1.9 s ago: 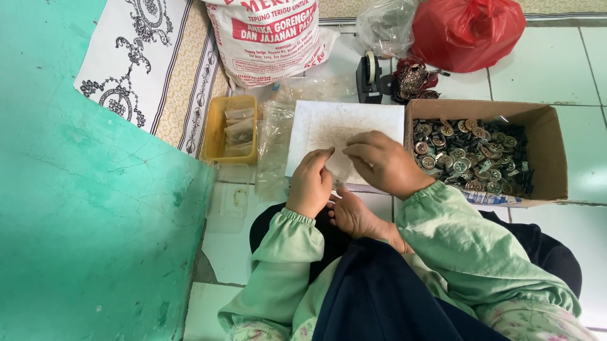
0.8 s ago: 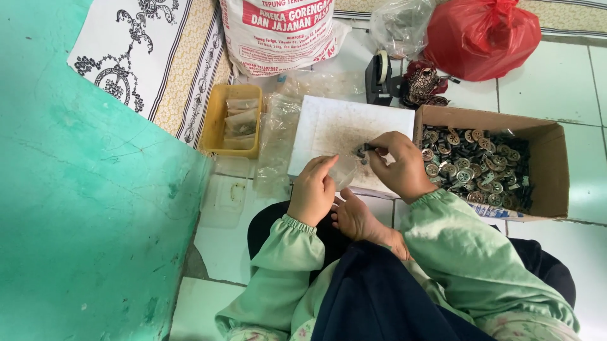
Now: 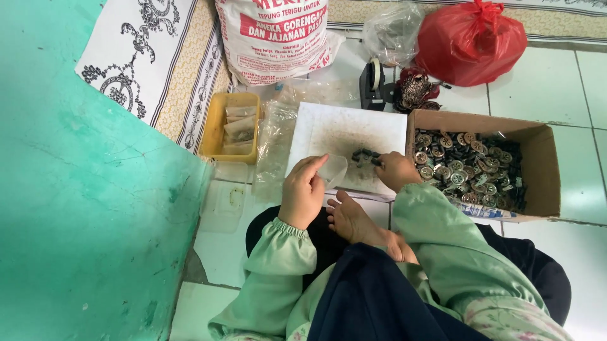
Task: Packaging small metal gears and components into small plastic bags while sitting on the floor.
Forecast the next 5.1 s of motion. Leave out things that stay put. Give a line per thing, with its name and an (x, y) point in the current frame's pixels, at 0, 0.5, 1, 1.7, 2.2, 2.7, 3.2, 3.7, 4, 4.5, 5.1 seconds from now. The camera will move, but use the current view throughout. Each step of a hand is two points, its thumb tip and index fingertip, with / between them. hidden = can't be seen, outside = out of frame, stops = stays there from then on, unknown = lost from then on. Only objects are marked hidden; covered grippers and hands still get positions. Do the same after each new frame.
small clear plastic bag: (333, 171) (335, 175) (330, 147) (340, 149) (346, 140) (341, 140) (340, 149) (343, 142) (339, 146) (336, 148) (338, 152)
left hand: (315, 173)/(329, 153) (318, 172)/(330, 152) (310, 144)/(324, 123) (322, 152)/(334, 131) (328, 140)/(342, 118) (323, 140)/(335, 116) (323, 151)/(334, 130) (329, 145)/(340, 124) (321, 146)/(333, 124) (321, 153)/(331, 132) (322, 154)/(332, 134)
right hand: (378, 169)/(381, 162) (369, 149)/(366, 140) (375, 130)/(374, 123) (382, 158)/(381, 154) (374, 131)/(374, 117) (375, 156)/(374, 147) (372, 155)/(374, 149) (360, 130)/(358, 114) (360, 151)/(359, 148) (367, 155)/(364, 153) (368, 135)/(370, 123)

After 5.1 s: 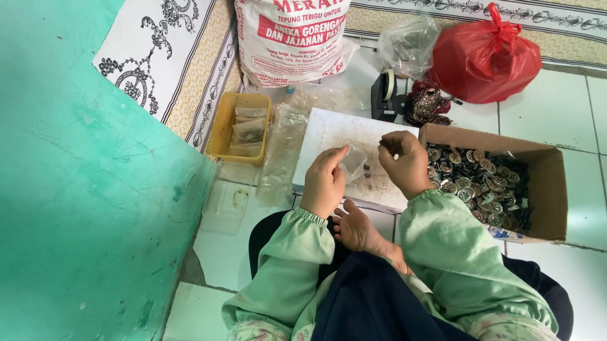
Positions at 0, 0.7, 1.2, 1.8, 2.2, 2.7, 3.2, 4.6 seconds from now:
small clear plastic bag: (353, 164) (341, 171) (341, 159) (340, 164) (353, 166) (407, 209) (474, 267) (401, 161)
bunch of small dark metal components: (367, 170) (367, 170) (362, 167) (341, 148) (341, 197) (422, 245) (520, 326) (409, 142)
left hand: (337, 165)/(348, 145) (328, 156)/(340, 136) (325, 158)/(335, 137) (327, 158)/(341, 138) (335, 147)/(360, 137) (373, 172)/(397, 170) (440, 246)/(444, 230) (400, 166)/(407, 152)
right hand: (383, 148)/(386, 137) (372, 177)/(372, 172) (364, 170)/(368, 169) (347, 150)/(343, 149) (367, 152)/(376, 150) (433, 178)/(441, 191) (507, 237)/(501, 236) (404, 167)/(403, 155)

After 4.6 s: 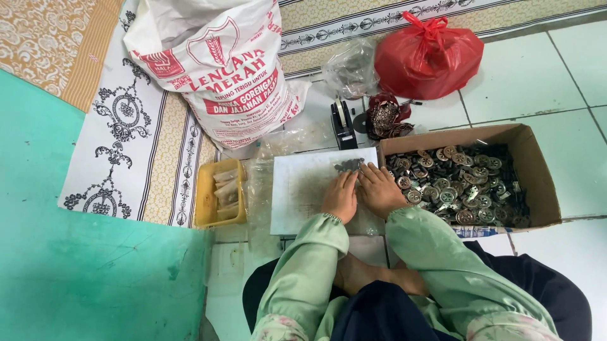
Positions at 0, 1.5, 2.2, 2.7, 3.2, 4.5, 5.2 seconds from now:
small clear plastic bag: (355, 182) (351, 193) (351, 198) stops
bunch of small dark metal components: (349, 166) (347, 169) (348, 172) (349, 172) (347, 177) (349, 182) (346, 184)
left hand: (354, 189)/(357, 172) (347, 234)/(348, 220) (336, 237)/(347, 227) (348, 232)/(345, 229) (343, 226)/(339, 227) (355, 231)/(351, 223) (351, 225)/(345, 224)
right hand: (361, 186)/(359, 173) (363, 213)/(358, 197) (376, 232)/(370, 226) (370, 234)/(369, 220) (373, 221)/(376, 215) (370, 219)/(370, 213) (367, 221)/(362, 216)

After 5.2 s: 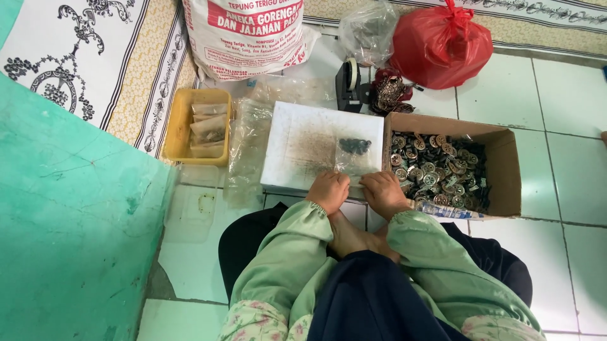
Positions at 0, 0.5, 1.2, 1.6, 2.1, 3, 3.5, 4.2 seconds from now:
bunch of small dark metal components: (354, 146) (355, 155) (355, 159) (354, 160) (353, 161) (359, 169) (357, 168) (354, 166)
left hand: (349, 187)/(343, 185) (343, 184)/(341, 180) (342, 180)/(340, 172) (350, 194)/(343, 187) (349, 190)/(343, 185) (346, 176)/(346, 168) (352, 202)/(355, 177) (353, 193)/(356, 174)
right hand: (364, 187)/(361, 181) (365, 189)/(366, 185) (361, 184)/(368, 180) (363, 184)/(366, 179) (361, 192)/(360, 183) (369, 178)/(371, 178) (372, 174)/(377, 166) (370, 169)/(367, 162)

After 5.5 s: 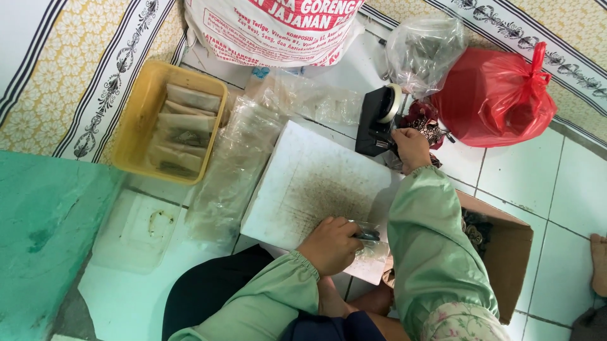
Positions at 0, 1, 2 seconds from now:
strip of clear tape: (395, 123) (400, 145) (386, 231)
right hand: (394, 132)/(394, 134) (392, 156)/(400, 154) (391, 244)/(397, 242)

